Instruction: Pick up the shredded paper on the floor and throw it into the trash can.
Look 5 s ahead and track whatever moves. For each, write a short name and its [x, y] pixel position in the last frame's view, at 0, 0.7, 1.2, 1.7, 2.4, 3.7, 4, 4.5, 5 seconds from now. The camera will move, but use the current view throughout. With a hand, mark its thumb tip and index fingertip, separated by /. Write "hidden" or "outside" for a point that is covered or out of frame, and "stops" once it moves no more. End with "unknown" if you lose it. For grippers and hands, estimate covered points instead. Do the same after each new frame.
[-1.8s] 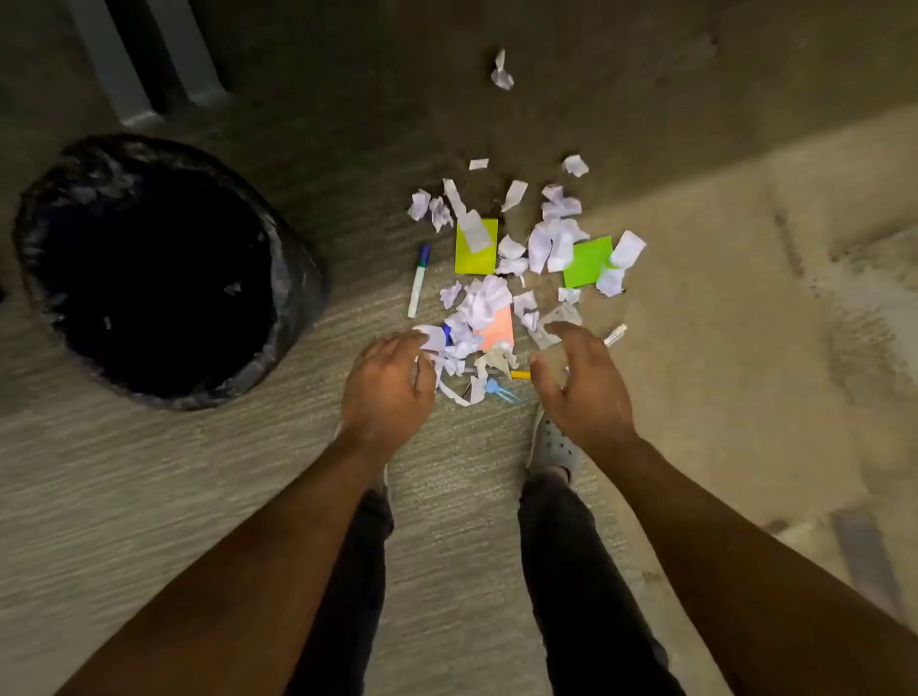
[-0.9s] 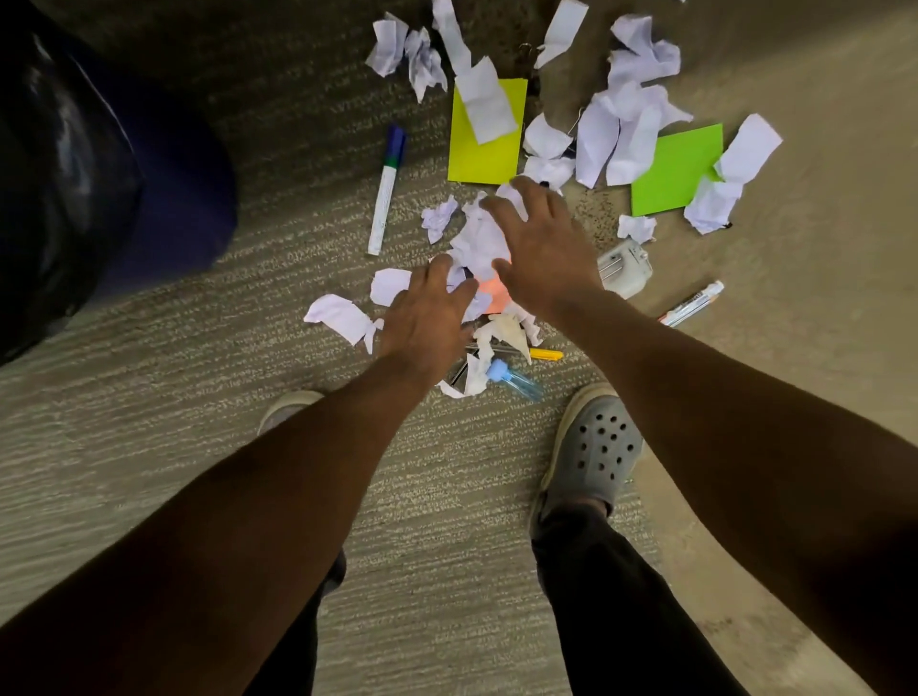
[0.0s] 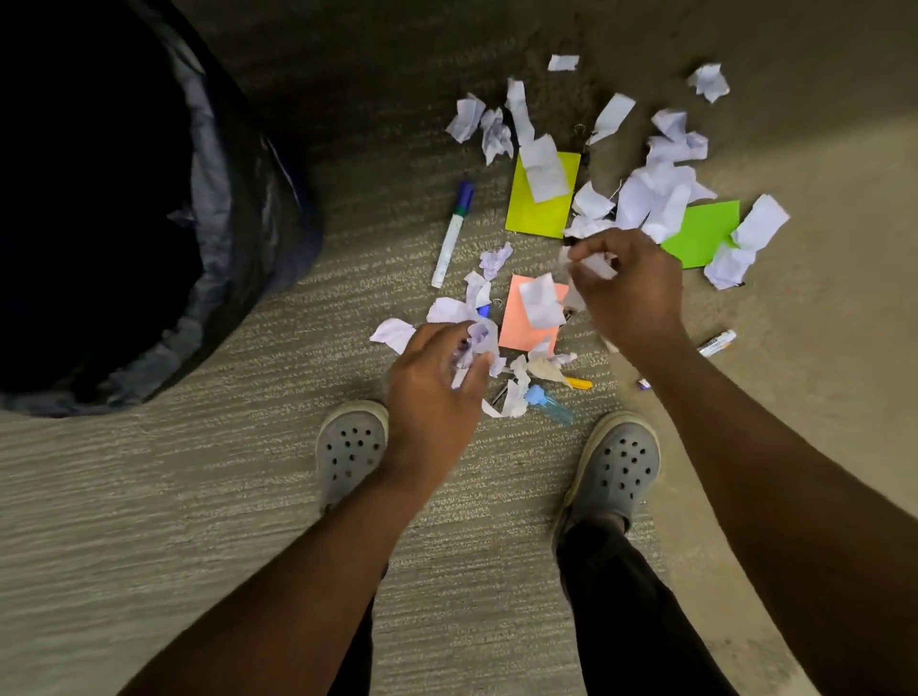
bunch of crumpled white paper scraps: [475, 346] outside outside hidden hidden hidden hidden hidden hidden
bunch of crumpled white paper scraps: [592, 264] [24, 121] [173, 193] stops
handful of torn white paper pieces: [393, 334] [393, 334] [393, 334] [393, 334] [433, 354] [420, 333] [384, 338] hidden hidden
handful of small white paper scraps: [541, 300] [541, 300] [541, 300] [541, 300] [534, 300] [521, 279] [487, 303] hidden hidden
left hand: [484, 355]/[477, 326] outside [13, 314]/[42, 279] [455, 371]/[427, 316] [433, 353]/[423, 335] [423, 332]/[419, 341] [400, 339]/[407, 347] unknown
right hand: [578, 263]/[571, 256] outside [360, 78]/[356, 123] [558, 337]/[573, 298] [530, 303]/[533, 287] [513, 285]/[508, 277] [480, 267]/[461, 282] unknown

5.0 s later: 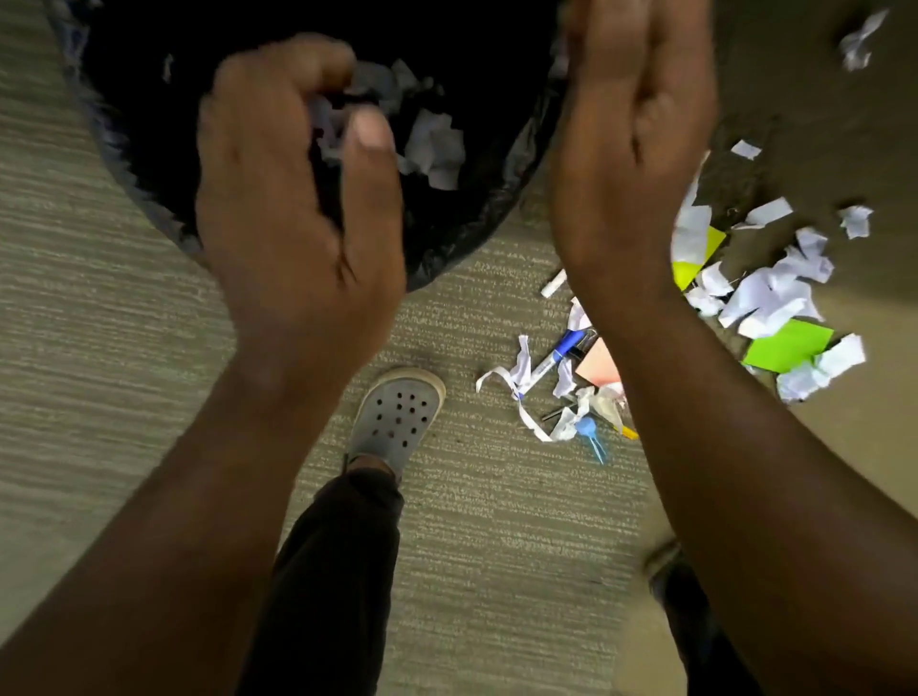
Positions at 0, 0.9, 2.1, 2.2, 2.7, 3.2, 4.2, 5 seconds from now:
long white paper strips: [529, 418] [528, 415] [594, 376] [597, 367] [593, 354] [580, 368] hidden hidden
left hand: [347, 90]/[332, 79] [508, 404]/[514, 389] [516, 379]/[525, 378] [525, 382]/[533, 376] [556, 378]/[568, 362] [547, 417]/[549, 395] [305, 31]/[301, 8] [585, 325]/[588, 306]
right hand: outside/[591, 46] [551, 423]/[547, 412] [643, 396]/[642, 396] [651, 387]/[653, 386] [641, 364]/[626, 323] [641, 372]/[630, 363] [384, 32]/outside [590, 389]/[637, 382]

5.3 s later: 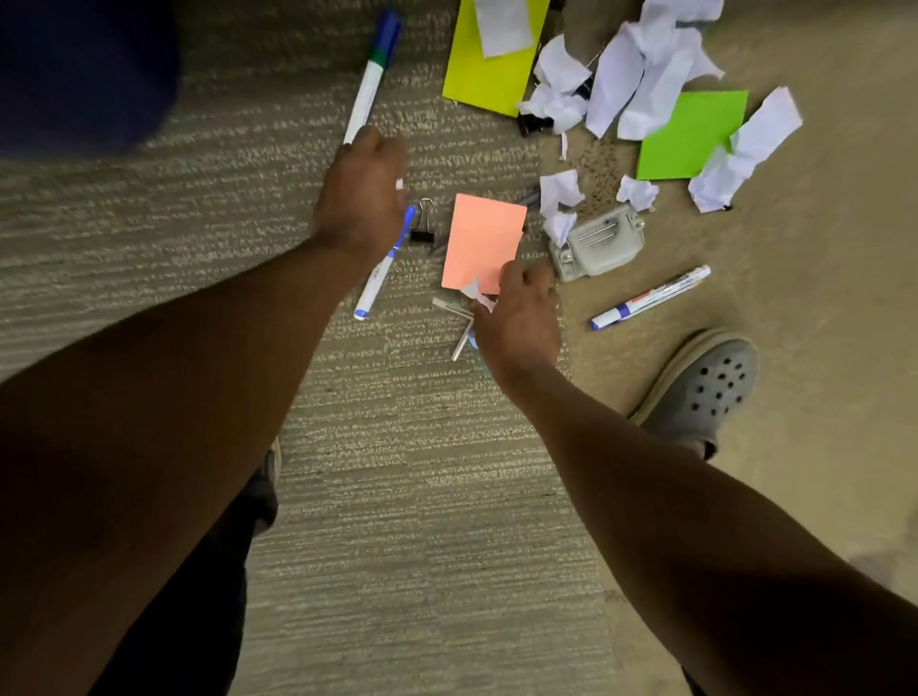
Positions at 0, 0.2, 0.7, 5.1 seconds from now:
small torn white paper scraps: [478, 294] [482, 308] [536, 224] hidden
left hand: [389, 187]/[392, 177] [388, 197]/[388, 195] [491, 126]/[527, 42] unknown
right hand: [481, 306]/[506, 275] [506, 326]/[499, 298] [564, 224]/[550, 200] unknown

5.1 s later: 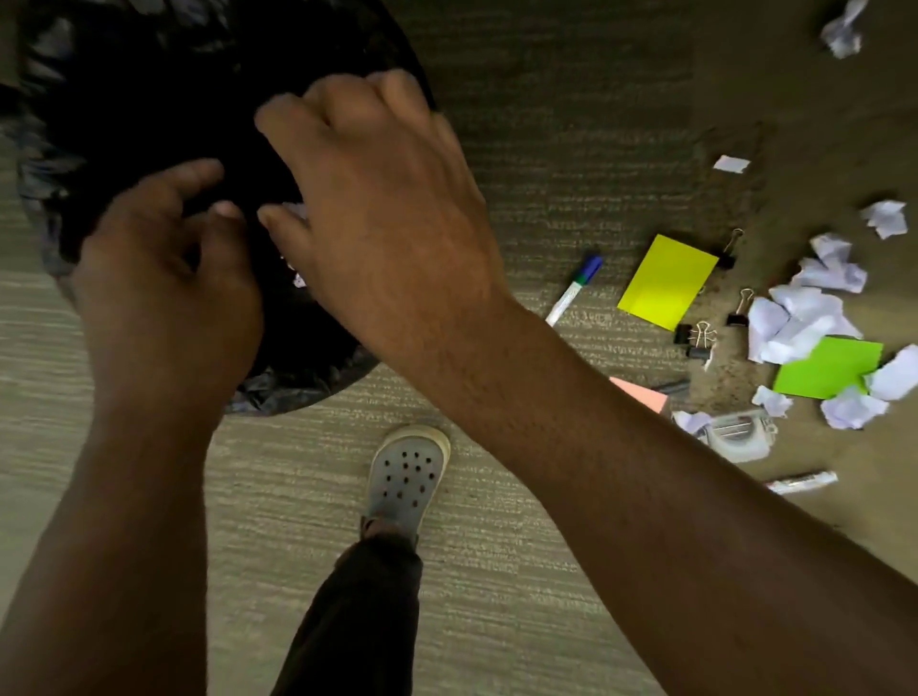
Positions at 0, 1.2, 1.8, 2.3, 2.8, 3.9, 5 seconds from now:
twisted white paper scrap: [843, 29] hidden hidden [769, 120] [678, 265] outside hidden
bunch of large white paper scraps: [793, 323] [793, 323] [793, 323] [793, 323] [786, 316] [135, 168] hidden
handful of crumpled white paper pieces: [872, 392] [872, 392] [872, 392] [872, 392] [872, 392] [872, 392] [910, 412]

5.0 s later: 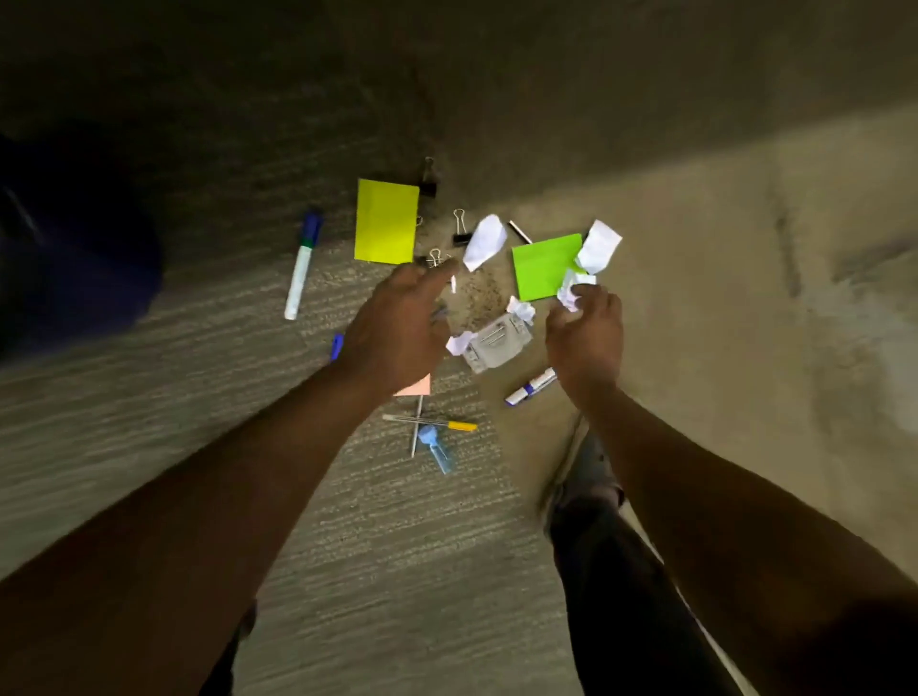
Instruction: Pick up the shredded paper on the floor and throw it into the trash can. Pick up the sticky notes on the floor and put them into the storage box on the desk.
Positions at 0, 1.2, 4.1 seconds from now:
handful of crumpled white paper pieces: [587, 268] [580, 320] hidden
curled white paper scraps: [485, 241] [465, 333] hidden
left hand: [437, 325]/[450, 266] [460, 322]/[453, 322] outside/[4, 337]
right hand: [558, 312]/[572, 297] [573, 327]/[580, 319] [99, 382]/[130, 388]

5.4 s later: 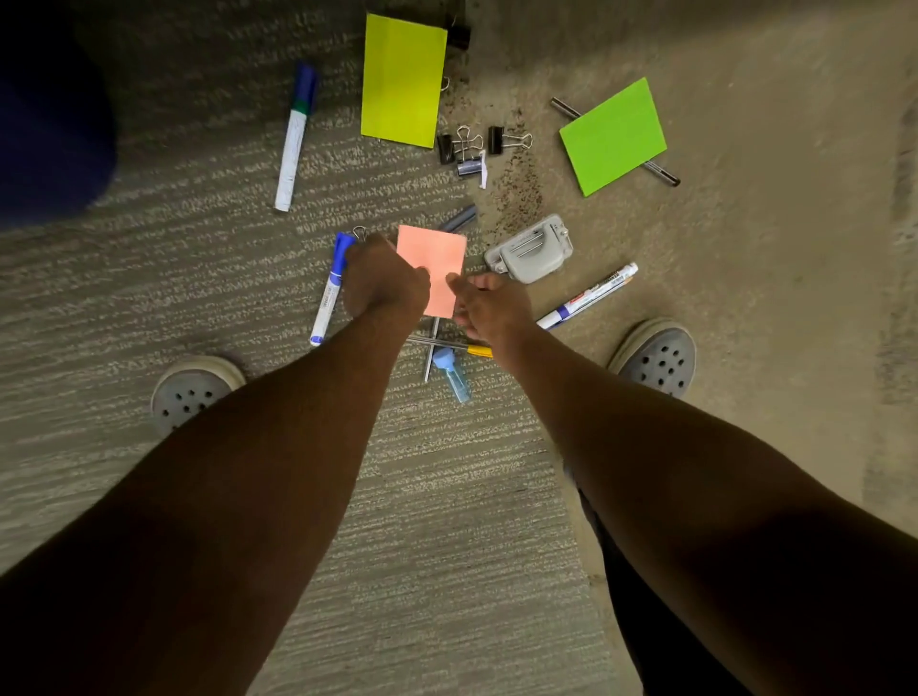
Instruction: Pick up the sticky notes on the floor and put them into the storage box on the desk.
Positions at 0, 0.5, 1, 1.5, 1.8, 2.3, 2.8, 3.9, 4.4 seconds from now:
pink sticky note pad: [432, 270] [340, 270] [296, 184] [293, 163] [328, 180] [396, 212] hidden hidden hidden
yellow sticky note pad: [403, 80] [403, 80] [392, 83] [361, 199] [365, 210] [344, 215] hidden hidden hidden
green sticky note pad: [612, 136] [612, 136] [612, 136] [612, 136] [632, 121] [591, 133] hidden hidden hidden
left hand: [426, 268]/[389, 252] [319, 258]/[303, 228] [281, 180]/[308, 164] [348, 173]/[348, 181] [350, 193]/[339, 180] [323, 193]/[293, 164] unknown
right hand: [448, 275]/[457, 290] [452, 200]/[439, 192] [423, 70]/[443, 64] [394, 183]/[398, 204] [558, 162]/[555, 121] [643, 113]/[639, 100] unknown

